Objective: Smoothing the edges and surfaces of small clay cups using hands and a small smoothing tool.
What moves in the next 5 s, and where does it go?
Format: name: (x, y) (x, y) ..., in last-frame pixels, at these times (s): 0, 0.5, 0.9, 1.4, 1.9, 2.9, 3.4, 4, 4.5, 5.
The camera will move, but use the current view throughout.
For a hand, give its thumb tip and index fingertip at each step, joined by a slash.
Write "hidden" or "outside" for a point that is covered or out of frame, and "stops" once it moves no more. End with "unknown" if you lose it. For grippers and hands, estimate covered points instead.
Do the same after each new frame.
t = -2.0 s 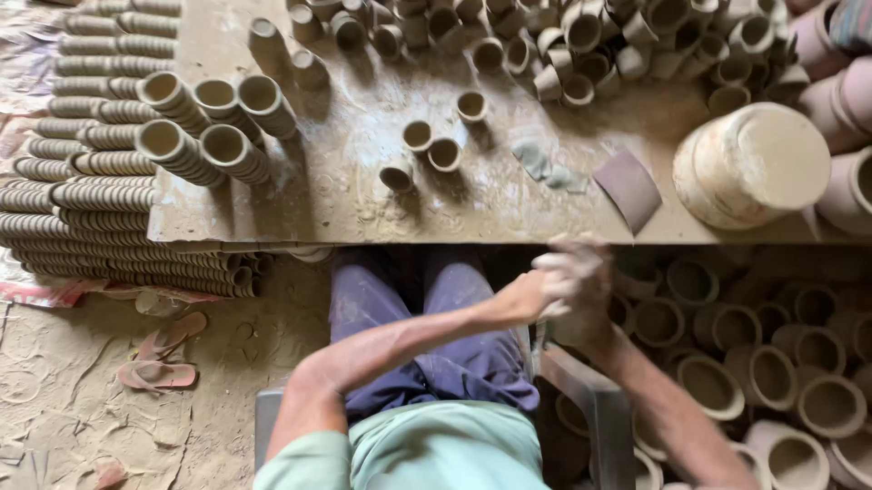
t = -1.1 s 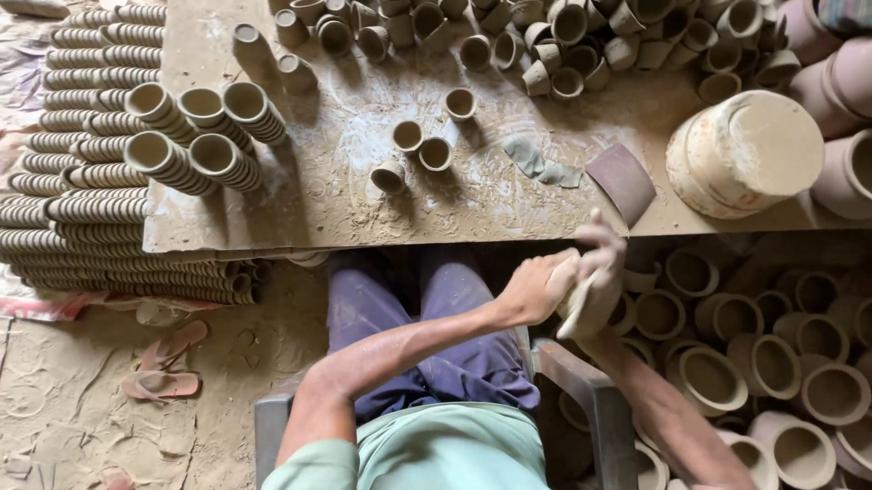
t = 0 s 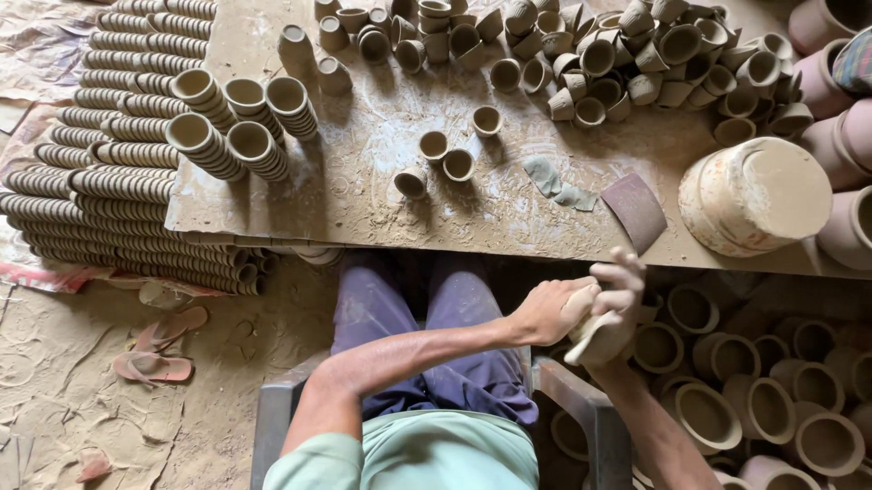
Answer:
small clay cup: (586, 313) (551, 276) (542, 277) (542, 270) (538, 270) (565, 301) (573, 297) (591, 317) (588, 317) (585, 323)
pale flat smoothing pad: (594, 335) (611, 313) (602, 311) (608, 314) (613, 316) (617, 322) (612, 319) stops
left hand: (594, 305)/(586, 306) (547, 243)/(553, 270) (540, 246)/(540, 277) (543, 250)/(548, 258) (531, 248)/(542, 265) (566, 294)/(573, 292) (579, 301)/(572, 277) (608, 344)/(595, 291) (604, 341)/(594, 292) (593, 355)/(587, 309)
right hand: (602, 307)/(598, 301) (630, 269)/(618, 281) (621, 268)/(609, 280) (628, 273)/(614, 282) (634, 275)/(623, 285) (644, 284)/(634, 300) (645, 286)/(628, 294) (617, 285)/(586, 276) (612, 285)/(582, 284) (612, 279)/(594, 286)

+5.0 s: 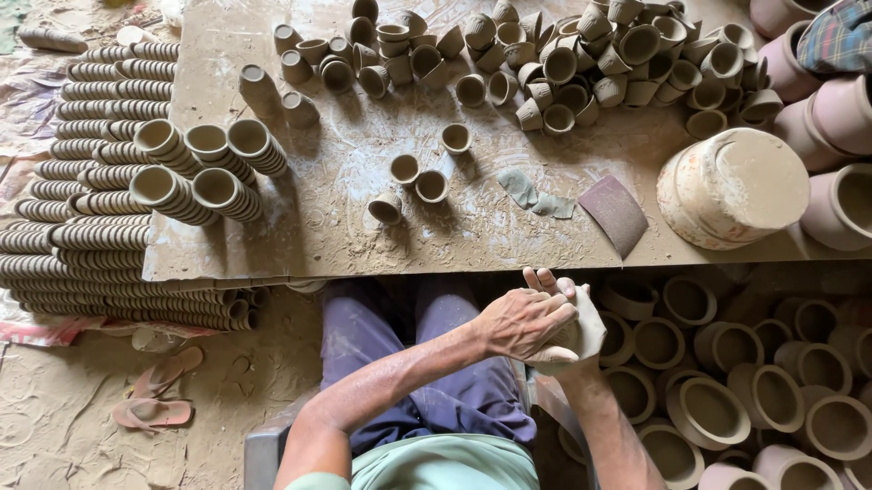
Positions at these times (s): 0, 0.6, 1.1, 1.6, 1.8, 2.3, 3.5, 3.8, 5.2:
small clay cup: (561, 332) (563, 323) (558, 319) (556, 308) (547, 303) hidden (562, 321) (573, 309) (557, 296)
pale flat smoothing pad: (586, 327) (588, 316) (579, 319) (589, 298) (572, 297) (553, 357) (585, 318) (600, 307) (580, 306)
left hand: (572, 365)/(563, 316) (577, 355)/(571, 302) (564, 304)/(559, 279) (549, 284)/(553, 274) (548, 329)/(555, 294) (571, 307)/(568, 301) (574, 332)/(573, 307) (582, 313)/(573, 298) (536, 271)/(553, 272)
right hand: (586, 283)/(567, 293) (586, 275)/(570, 288) (603, 283)/(567, 290) (572, 280)/(558, 276) (601, 273)/(563, 264) (610, 293)/(586, 275) (610, 323)/(583, 313) (622, 267)/(589, 276) (604, 260)/(571, 272)

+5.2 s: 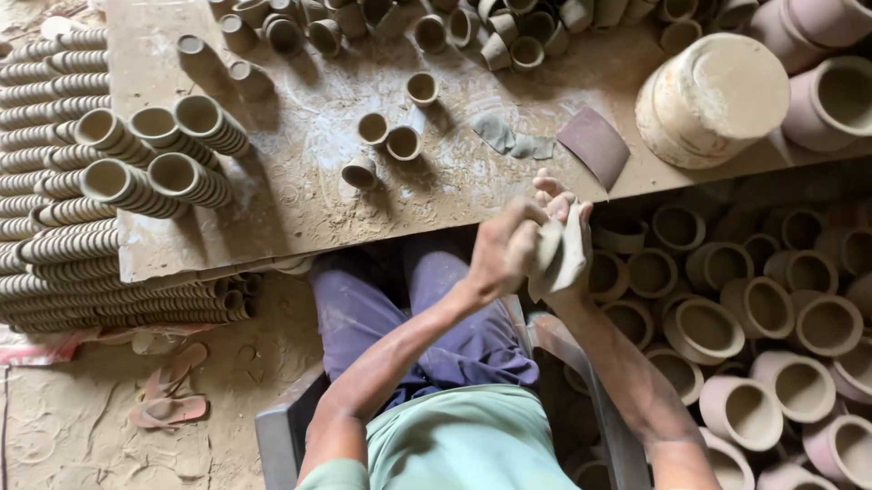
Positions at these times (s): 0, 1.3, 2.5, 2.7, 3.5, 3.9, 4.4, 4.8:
small clay cup: (544, 246) (511, 227) (511, 241) (503, 238) (506, 247) (505, 251) (495, 242) (493, 245)
pale flat smoothing pad: (568, 253) (574, 243) (555, 220) (562, 219) (514, 262) (515, 256) (497, 258) (520, 225)
left hand: (520, 224)/(537, 223) (492, 202)/(514, 217) (476, 217)/(511, 222) (473, 216)/(507, 225) (498, 223)/(506, 236) (507, 227)/(504, 240) (489, 211)/(509, 226) (498, 212)/(518, 222)
right hand: (587, 203)/(555, 220) (608, 185)/(578, 200) (534, 271)/(536, 247) (555, 259)/(562, 238) (492, 297)/(522, 229) (511, 290)/(523, 222) (491, 300)/(500, 237) (487, 295)/(498, 233)

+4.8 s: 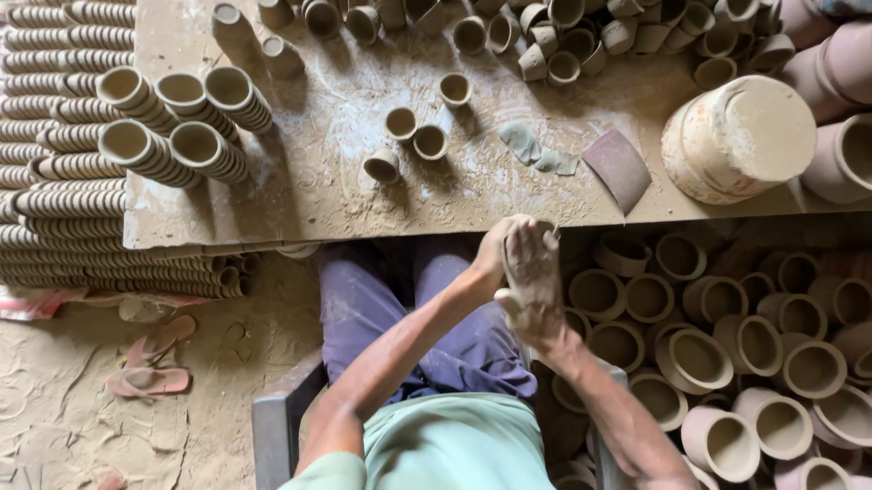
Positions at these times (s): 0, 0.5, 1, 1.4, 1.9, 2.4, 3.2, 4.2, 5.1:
pale flat smoothing pad: (542, 231) (546, 224) (540, 225) (522, 237) (519, 238) (513, 212) (512, 249) (511, 224) (514, 221)
left hand: (518, 216)/(536, 229) (531, 253)/(549, 241) (504, 227)/(523, 244) (500, 220)/(515, 233) (496, 219)/(528, 221) (510, 219)/(532, 236) (498, 206)/(516, 222) (503, 209)/(525, 219) (519, 227)/(526, 221)
right hand: (502, 298)/(519, 237) (513, 282)/(525, 218) (505, 262)/(516, 208) (499, 254)/(515, 199) (492, 284)/(508, 223) (508, 272)/(517, 219) (489, 285)/(519, 232) (476, 284)/(489, 225) (481, 279)/(492, 218)

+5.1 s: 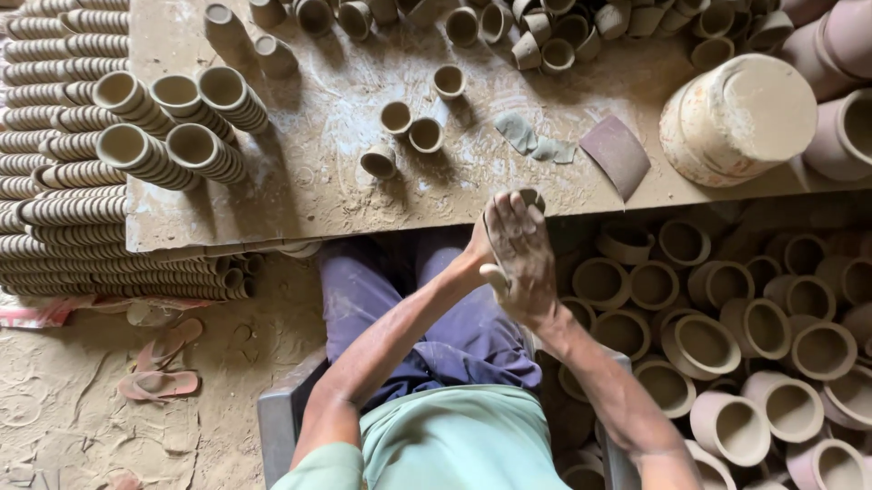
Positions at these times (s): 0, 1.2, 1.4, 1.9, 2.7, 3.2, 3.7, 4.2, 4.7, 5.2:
small clay cup: hidden (504, 227) (506, 227) (512, 226) (513, 243) (512, 236) (527, 231) (545, 225) (567, 217) (579, 196)
pale flat smoothing pad: (519, 212) (533, 218) (552, 194) (553, 197) (544, 206) (541, 215) (522, 238) (537, 204) (574, 233) (582, 241)
left hand: (525, 219)/(532, 213) (509, 193)/(526, 208) (522, 212)/(538, 226) (519, 198)/(534, 216) (516, 212)/(532, 234) (519, 212)/(532, 232) (522, 210)/(539, 223) (527, 210)/(540, 220) (576, 197)/(565, 198) (595, 181)/(577, 177)
right hand: (487, 271)/(497, 210) (500, 269)/(517, 211) (519, 248)/(534, 189) (525, 250)/(541, 189) (520, 241)/(532, 182) (516, 253)/(531, 197) (501, 276)/(521, 222) (510, 240)/(524, 191) (600, 203)/(553, 190) (620, 224)/(582, 210)

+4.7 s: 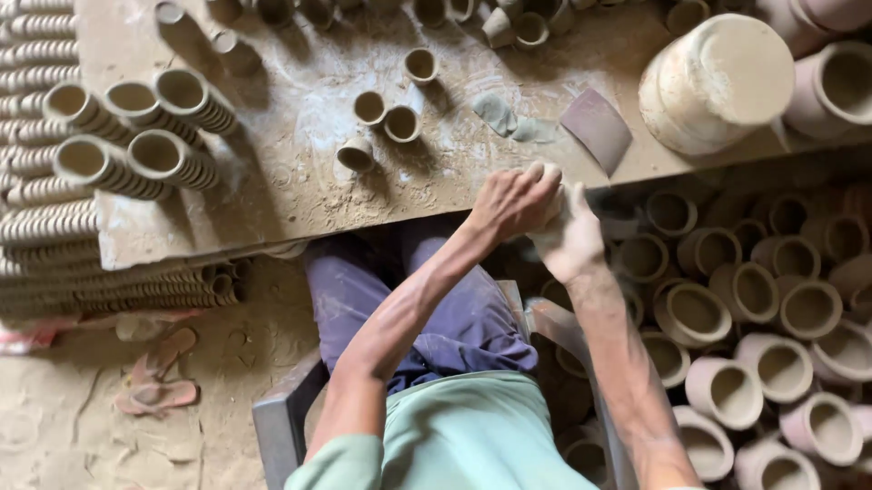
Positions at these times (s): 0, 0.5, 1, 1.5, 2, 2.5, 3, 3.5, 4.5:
small clay cup: (549, 204) (560, 183) (514, 222) (511, 218) (511, 240) (507, 240) (504, 242) (501, 241) (545, 233)
pale flat smoothing pad: (557, 220) (567, 228) (570, 240) (592, 235) (526, 216) (529, 203) (531, 196) (530, 195) (551, 209)
left hand: (557, 184)/(546, 186) (575, 167)/(557, 164) (507, 184)/(526, 200) (501, 183)/(529, 202) (505, 210)/(522, 221) (511, 216)/(524, 225) (506, 210)/(526, 217) (509, 206)/(530, 212) (551, 222)/(544, 213)
right hand: (582, 189)/(534, 178) (603, 208)/(565, 196) (603, 231)/(579, 217) (600, 249)/(582, 260) (515, 247)/(526, 185) (507, 246)/(519, 188) (509, 237)/(519, 177) (509, 234)/(518, 174) (589, 221)/(538, 198)

